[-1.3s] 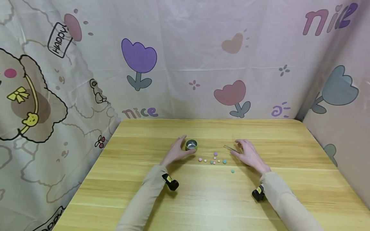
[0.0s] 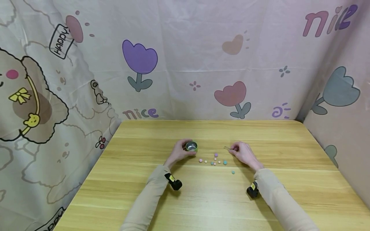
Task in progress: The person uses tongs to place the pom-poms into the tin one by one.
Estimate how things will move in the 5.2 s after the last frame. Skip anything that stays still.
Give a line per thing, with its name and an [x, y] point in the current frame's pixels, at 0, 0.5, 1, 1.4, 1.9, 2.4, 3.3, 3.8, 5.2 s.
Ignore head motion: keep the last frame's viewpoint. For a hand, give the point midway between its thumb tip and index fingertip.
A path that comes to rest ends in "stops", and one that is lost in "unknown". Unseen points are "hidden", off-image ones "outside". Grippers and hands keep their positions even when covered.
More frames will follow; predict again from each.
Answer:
small metal tongs: [231, 150] [233, 150] [238, 153] [243, 159] [240, 167] [240, 168] [232, 162] [221, 153] [198, 147]
small teal pom-pom: [233, 173] [233, 173] [233, 173] [233, 173] [233, 173] [233, 171] [226, 164] [215, 156] [192, 150]
left hand: [191, 148] [189, 151] [188, 154] stops
right hand: [228, 152] [230, 153] [233, 156] [237, 165] [238, 171] [238, 172] [231, 166] [217, 158] [194, 150]

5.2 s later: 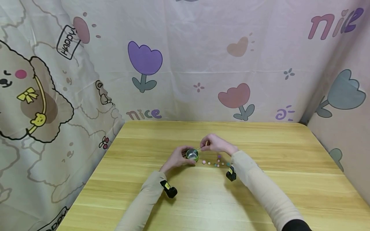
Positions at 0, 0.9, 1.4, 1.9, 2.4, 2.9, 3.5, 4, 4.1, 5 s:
small metal tongs: [202, 148] [214, 149] [226, 155] [236, 160] [236, 162] [236, 162] [236, 162] [236, 160] [235, 159] [227, 153]
large teal pom-pom: [228, 164] [228, 164] [228, 164] [228, 164] [228, 164] [228, 164] [228, 165] [228, 163] [227, 163] [219, 156]
right hand: [198, 151] [210, 153] [224, 158] [234, 163] [234, 165] [234, 166] [234, 165] [233, 163] [233, 163] [225, 156]

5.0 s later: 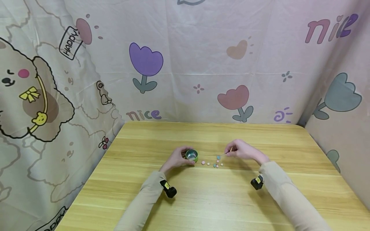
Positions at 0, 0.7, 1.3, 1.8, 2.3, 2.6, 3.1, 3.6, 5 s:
small metal tongs: [226, 153] [214, 148] [205, 148] [201, 148] [202, 148] [206, 149] [218, 151] [225, 155] [229, 162]
large teal pom-pom: [218, 157] [205, 152] [197, 151] [193, 154] hidden hidden hidden hidden hidden
right hand: [224, 157] [210, 151] [201, 150] [197, 151] [198, 151] [203, 152] [215, 155] [223, 158] [228, 165]

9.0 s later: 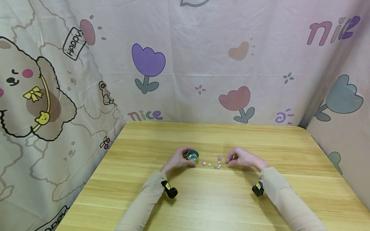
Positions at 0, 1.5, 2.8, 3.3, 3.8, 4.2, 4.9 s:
small metal tongs: [227, 162] [225, 160] [203, 151] [203, 151] [208, 151] [218, 151] [228, 156]
small cream pom-pom: [220, 166] [218, 162] [196, 154] hidden hidden hidden hidden
right hand: [226, 166] [223, 162] [199, 153] [198, 153] [205, 154] [214, 154] [225, 159]

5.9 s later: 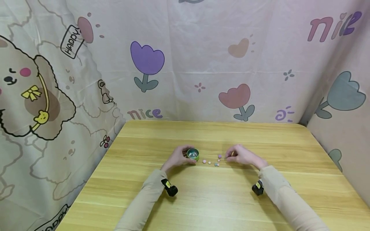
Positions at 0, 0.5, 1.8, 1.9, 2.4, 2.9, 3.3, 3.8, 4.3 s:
small metal tongs: [227, 157] [226, 157] [221, 153] [220, 152] [211, 150] [205, 150] [203, 149] [207, 150] [219, 154]
small pale pink pom-pom: [219, 160] [218, 161] [214, 156] [212, 154] [204, 153] [197, 152] [195, 154] hidden hidden
right hand: [224, 161] [223, 161] [218, 157] [216, 157] [207, 153] [201, 152] [199, 152] [204, 153] [216, 158]

